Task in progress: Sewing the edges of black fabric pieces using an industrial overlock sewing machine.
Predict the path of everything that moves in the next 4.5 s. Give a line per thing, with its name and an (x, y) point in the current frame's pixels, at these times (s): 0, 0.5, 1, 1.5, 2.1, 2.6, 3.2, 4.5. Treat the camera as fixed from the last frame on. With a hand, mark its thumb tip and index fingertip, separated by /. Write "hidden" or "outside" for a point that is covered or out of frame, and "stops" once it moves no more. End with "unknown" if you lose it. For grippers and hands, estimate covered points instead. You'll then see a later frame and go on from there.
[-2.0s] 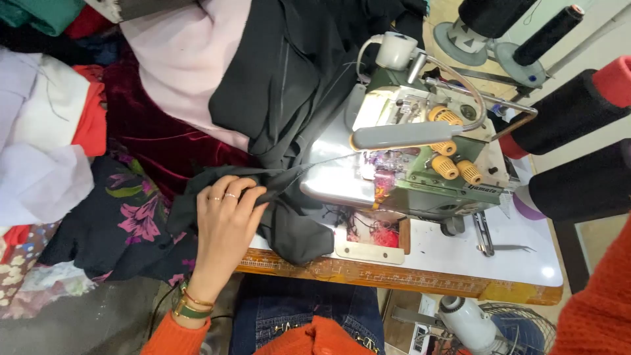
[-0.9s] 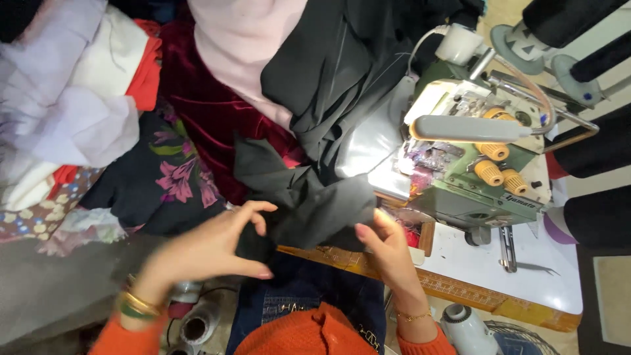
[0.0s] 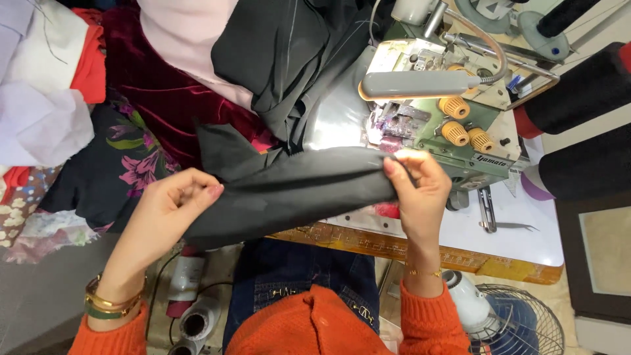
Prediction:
small black fabric piece: (291, 192) (279, 165) (260, 134) (265, 168) (269, 191) (298, 193) (299, 194) (520, 256)
left hand: (212, 189)/(221, 189) (199, 126)/(197, 128) (199, 47)/(187, 55) (197, 118)/(174, 134) (239, 301)/(226, 299) (337, 277)/(330, 277) (345, 287)/(346, 285) (379, 261)/(376, 264)
right hand: (390, 160)/(397, 155) (366, 119)/(369, 115) (368, 105)/(371, 105) (342, 187)/(355, 175) (343, 192)/(322, 180) (394, 181)/(391, 192) (369, 263)/(358, 254) (505, 262)/(535, 246)

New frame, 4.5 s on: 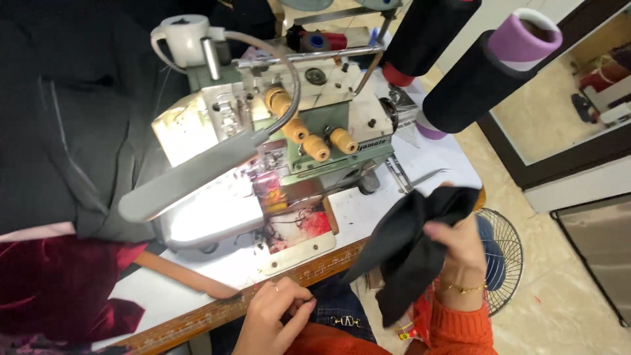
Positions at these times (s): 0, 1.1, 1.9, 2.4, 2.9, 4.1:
small black fabric piece: (414, 247) (412, 95) (376, 160) stops
large black fabric panel: (64, 148) (64, 148) (64, 148) (45, 158) (20, 173) outside
left hand: (313, 301)/(312, 304) (307, 311)/(309, 314) (18, 65)/(25, 38) unknown
right hand: (423, 224)/(440, 194) (418, 93)/(446, 63) (399, 161)/(396, 154) (382, 179)/(379, 173) (355, 197)/(350, 189) (223, 305)/(206, 250)

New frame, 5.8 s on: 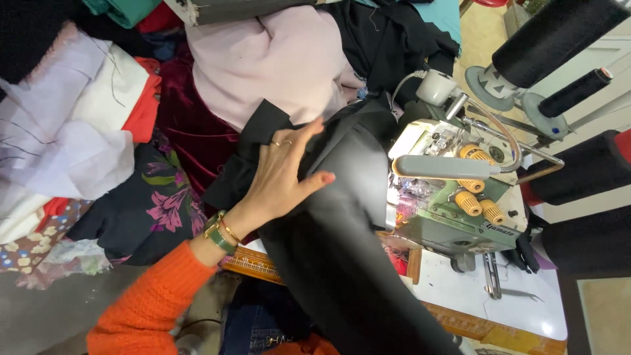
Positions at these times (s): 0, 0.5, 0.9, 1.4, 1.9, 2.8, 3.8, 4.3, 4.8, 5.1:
large black fabric panel: hidden hidden hidden (325, 321) (323, 322) (319, 317) (340, 308) (357, 284) (370, 277) (320, 306)
black fabric piece with square end: (320, 153) (324, 158) (302, 108) (280, 124) stops
wooden-handled brush: (312, 240) (312, 240) (312, 240) (312, 240) (290, 225) (292, 205) (298, 218) stops
left hand: (334, 180)/(322, 122) (322, 142)/(317, 140) (311, 57)/(296, 52) (322, 129)/(320, 121) (322, 270)/(310, 260) (318, 248)/(306, 246) (354, 254)/(366, 242) (356, 230)/(371, 236) (347, 247)/(354, 239) (336, 251)/(358, 247)

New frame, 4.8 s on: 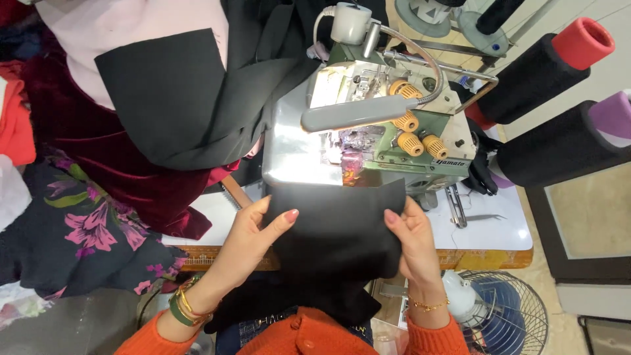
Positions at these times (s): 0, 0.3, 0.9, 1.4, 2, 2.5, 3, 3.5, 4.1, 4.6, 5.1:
large black fabric panel: (333, 237) (284, 279) (281, 276) (336, 274) (292, 258) (237, 183) (244, 177) (252, 168) (247, 159) (253, 153) (247, 154)
left hand: (294, 214)/(301, 204) (284, 221)/(304, 211) (288, 221)/(285, 237) (327, 283)/(331, 242) (261, 189)/(252, 191) (307, 185)/(294, 178) (319, 181)/(316, 149) (329, 169)/(313, 128) (330, 171)/(318, 136) (328, 161)/(316, 114) (340, 214)/(330, 175)
right hand: (385, 211)/(384, 197) (361, 315)/(339, 311) (308, 261)/(293, 263) (365, 234)/(360, 239) (371, 271)/(363, 264) (321, 199)/(307, 191) (313, 260)/(315, 279) (314, 251)/(294, 253) (311, 249)/(292, 250) (313, 241)/(292, 239) (311, 249)/(293, 254)

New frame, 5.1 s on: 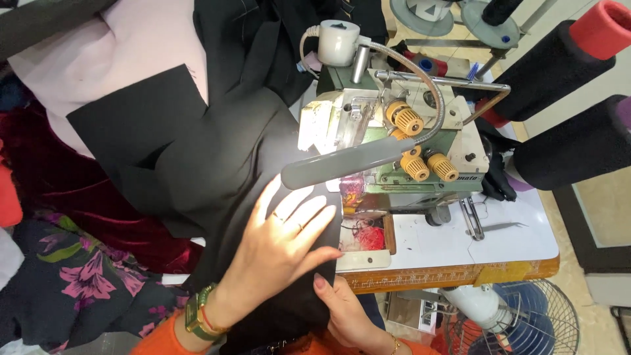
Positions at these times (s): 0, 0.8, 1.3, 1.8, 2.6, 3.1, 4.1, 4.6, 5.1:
large black fabric panel: (242, 187) (236, 187) (238, 185) (255, 192) (258, 196) (255, 194) (239, 215) (230, 192) (223, 181)
metal thread snips: (472, 218) (472, 218) (472, 218) (472, 218) (472, 218) (471, 219) (489, 217) stops
left hand: (343, 251)/(329, 210) (342, 257)/(337, 214) (341, 254)/(337, 214) (310, 217)/(291, 183) (242, 264)/(202, 237) (240, 262)/(197, 240) (77, 146)/(79, 161) (342, 264)/(338, 219) (351, 265)/(345, 218)
right hand: (317, 279)/(299, 284) (326, 261)/(311, 258) (321, 255)/(304, 264) (328, 241)/(311, 243) (460, 239)/(468, 224) (471, 227)/(470, 222) (353, 297)/(329, 251) (318, 306)/(307, 290) (323, 297)/(315, 311)

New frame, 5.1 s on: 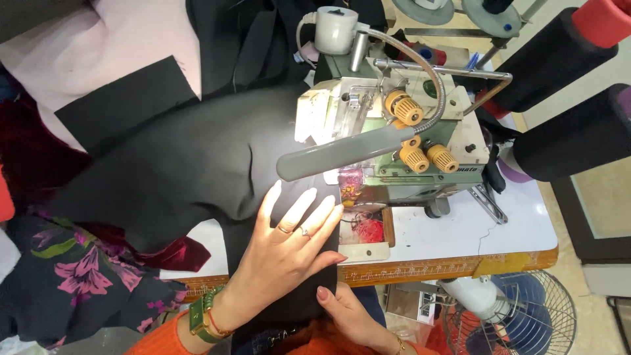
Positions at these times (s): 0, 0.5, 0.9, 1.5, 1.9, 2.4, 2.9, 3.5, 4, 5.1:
large black fabric panel: (217, 173) (221, 182) (227, 185) (248, 187) (254, 189) (239, 179) (218, 169) (212, 168) (211, 168) (208, 178)
left hand: (347, 256)/(341, 209) (345, 255)/(338, 210) (340, 251)/(335, 210) (299, 227)/(287, 184) (224, 245)/(227, 240) (144, 86)/(99, 39) (337, 250)/(332, 208) (336, 250)/(331, 210) (328, 241)/(325, 203) (317, 238)/(301, 201)
right hand: (320, 288)/(313, 302) (322, 267)/(309, 258) (317, 250)/(302, 263) (316, 232)/(299, 247) (316, 254)/(322, 266) (313, 269)/(293, 266) (320, 267)/(303, 271) (318, 252)/(315, 271) (323, 236)/(304, 238) (319, 256)/(305, 264)

